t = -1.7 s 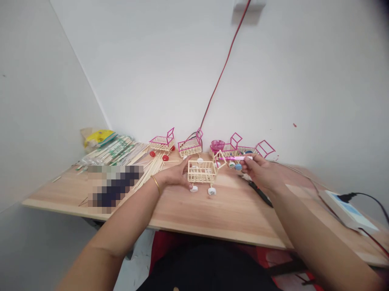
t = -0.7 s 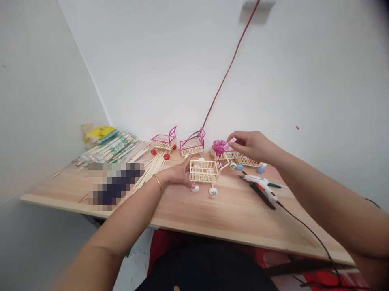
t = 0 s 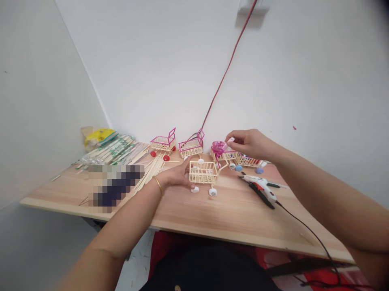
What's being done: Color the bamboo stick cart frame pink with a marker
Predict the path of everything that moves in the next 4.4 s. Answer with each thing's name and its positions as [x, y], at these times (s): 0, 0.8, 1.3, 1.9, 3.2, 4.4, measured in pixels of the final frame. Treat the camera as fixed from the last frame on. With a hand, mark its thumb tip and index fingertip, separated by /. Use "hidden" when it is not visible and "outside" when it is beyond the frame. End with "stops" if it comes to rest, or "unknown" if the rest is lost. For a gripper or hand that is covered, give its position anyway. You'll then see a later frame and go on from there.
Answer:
pink and white marker: [227, 145] [226, 147] [222, 146] [223, 145] [229, 152] [257, 157]
right hand: [229, 145]/[227, 147] [229, 147]/[226, 149] [226, 144]/[223, 146] [226, 144]/[223, 147] [231, 152]/[227, 154] [258, 167]/[263, 166]

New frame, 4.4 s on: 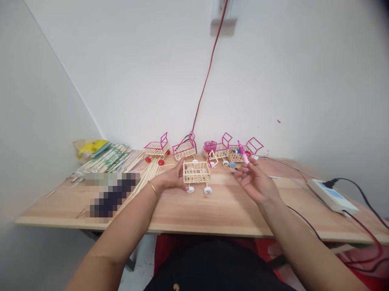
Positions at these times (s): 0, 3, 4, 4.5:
pink and white marker: [243, 153] [211, 152] [223, 152] [210, 155]
bamboo stick cart with white wheels: [198, 173] hidden [207, 172] [207, 173]
right hand: [244, 162]/[250, 161] [212, 155]/[208, 149] [223, 154]/[221, 151] [210, 159]/[207, 154]

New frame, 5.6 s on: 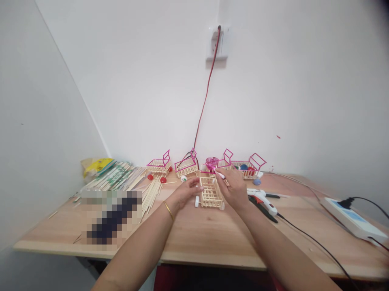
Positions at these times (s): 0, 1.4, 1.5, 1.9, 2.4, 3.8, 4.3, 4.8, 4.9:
pink and white marker: [218, 172] [214, 174] [212, 174] [211, 173] [211, 173] [212, 177] [214, 175] stops
right hand: [217, 176]/[214, 171] [213, 177]/[210, 172] stops

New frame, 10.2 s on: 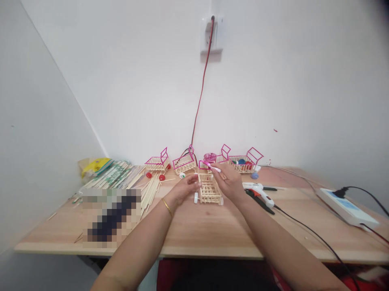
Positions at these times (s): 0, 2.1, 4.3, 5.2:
pink and white marker: [213, 167] [212, 172] [220, 165] [226, 165]
right hand: [213, 171]/[209, 165] [213, 173]/[209, 170] [219, 167]/[217, 164] [225, 166]/[222, 164]

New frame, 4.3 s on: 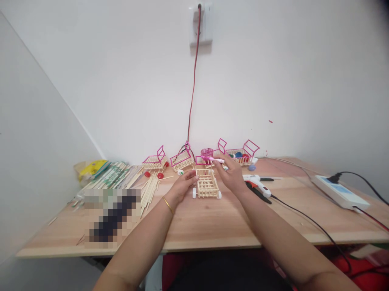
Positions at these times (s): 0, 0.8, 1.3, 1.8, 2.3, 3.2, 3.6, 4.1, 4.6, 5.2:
pink and white marker: [216, 160] [222, 159] [224, 159] [225, 159] [226, 159] [227, 158] [228, 158] [227, 159] [227, 158] [215, 161]
right hand: [215, 161]/[212, 159] [220, 160]/[217, 159] [223, 160]/[220, 158] [224, 159]/[222, 158] [225, 159]/[222, 158] [226, 159]/[224, 157] [227, 158]/[224, 157] [227, 159]/[225, 158] [227, 159]/[225, 158] [214, 163]/[211, 160]

